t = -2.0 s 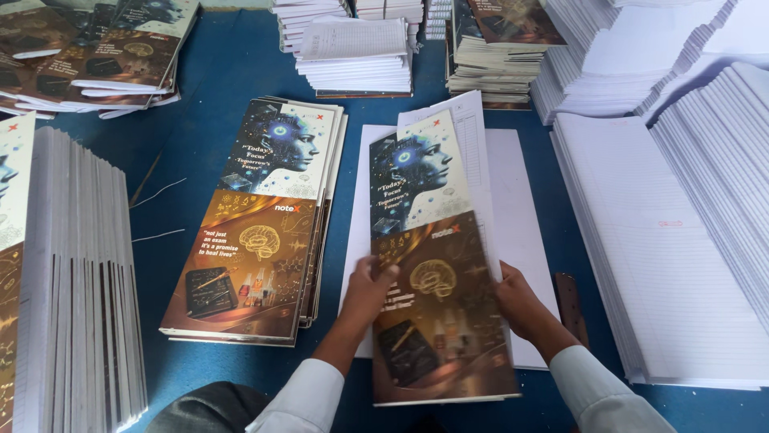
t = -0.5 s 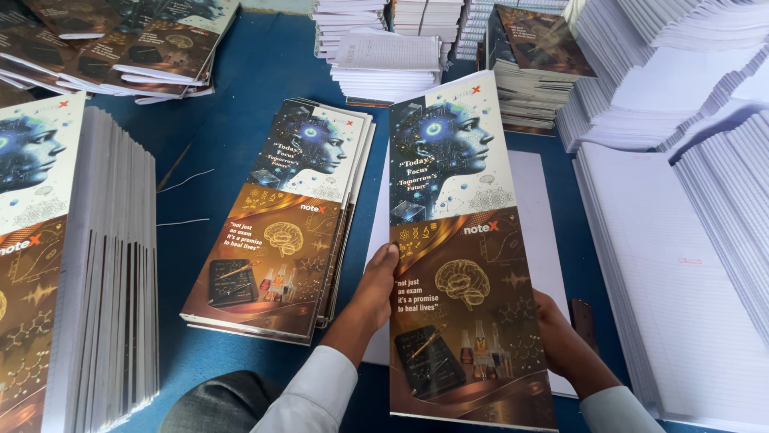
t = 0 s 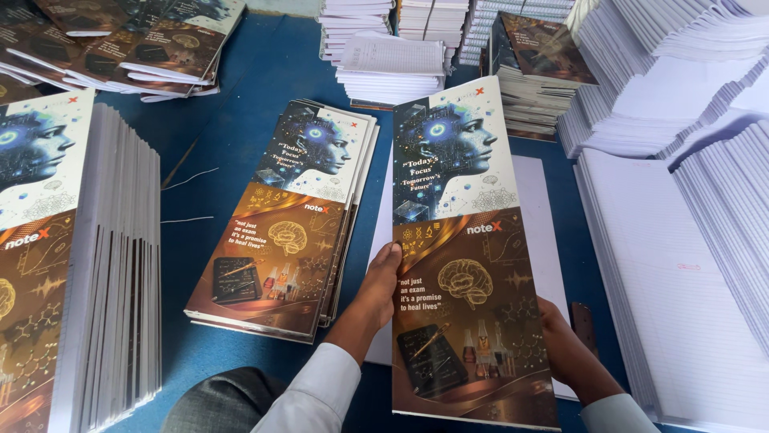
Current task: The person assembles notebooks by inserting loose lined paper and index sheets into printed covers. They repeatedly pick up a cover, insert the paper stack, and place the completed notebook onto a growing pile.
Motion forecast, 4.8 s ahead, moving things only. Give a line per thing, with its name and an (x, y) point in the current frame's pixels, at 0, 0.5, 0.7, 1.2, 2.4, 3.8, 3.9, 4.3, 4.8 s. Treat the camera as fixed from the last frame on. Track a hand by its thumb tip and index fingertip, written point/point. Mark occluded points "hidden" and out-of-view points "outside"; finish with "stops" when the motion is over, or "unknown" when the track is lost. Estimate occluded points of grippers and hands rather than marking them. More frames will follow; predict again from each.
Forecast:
notebook with brown and blue printed cover: (465, 241) (464, 241) (465, 240) (464, 241) (451, 260) (445, 242) (441, 236) (367, 220) (102, 186)
left hand: (395, 246)/(409, 244) (395, 246)/(407, 245) (395, 245)/(406, 245) (396, 247)/(407, 245) (405, 262)/(405, 258) (407, 258)/(398, 225) (401, 253)/(388, 221) (320, 233)/(304, 196) (21, 216)/(26, 158)
right hand: (507, 322)/(499, 317) (507, 324)/(500, 319) (507, 322)/(500, 318) (505, 323)/(497, 318) (512, 286)/(494, 296) (492, 286)/(489, 276) (505, 271)/(487, 265) (497, 275)/(475, 270) (469, 285)/(473, 285)

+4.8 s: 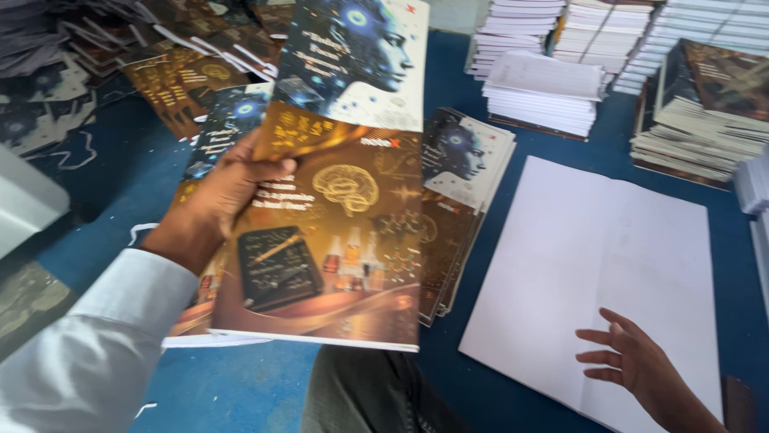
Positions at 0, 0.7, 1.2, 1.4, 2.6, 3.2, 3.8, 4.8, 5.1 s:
notebook with brown and blue printed cover: (336, 156) (205, 200) (218, 198) (219, 198) (229, 203) (228, 193) stops
left hand: (290, 168)/(294, 128) (161, 213)/(166, 183) (177, 209)/(177, 186) (180, 210)/(181, 196) (194, 221)/(182, 216) (372, 176)/(362, 146) (497, 294)/(488, 290) (501, 315)/(482, 312) (499, 316)/(479, 312)
right hand: (609, 315)/(607, 318) (600, 334)/(618, 334) (596, 345)/(610, 341) (589, 344)/(607, 343) (580, 346)/(602, 345) (574, 349)/(587, 343) (561, 368)/(576, 346) (557, 384)/(576, 345) (595, 422)/(570, 362)

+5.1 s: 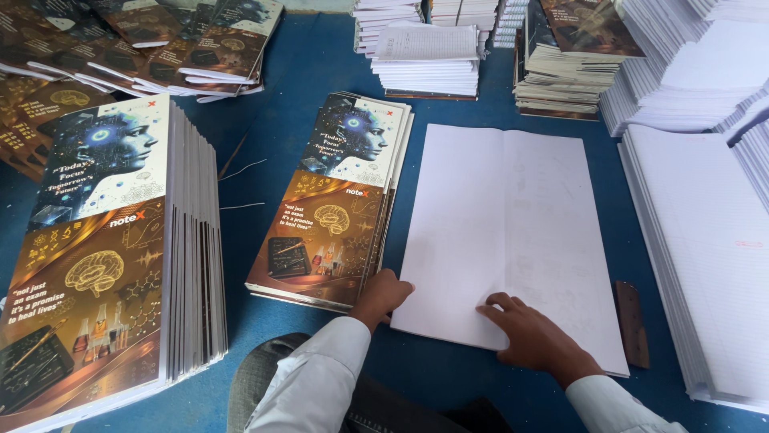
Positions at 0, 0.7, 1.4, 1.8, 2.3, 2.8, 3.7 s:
right hand: (508, 357)/(481, 309) (508, 353)/(484, 309) (500, 356)/(485, 310) (510, 356)/(485, 305) (508, 353)/(490, 303) (498, 344)/(495, 294) (603, 298)/(607, 271)

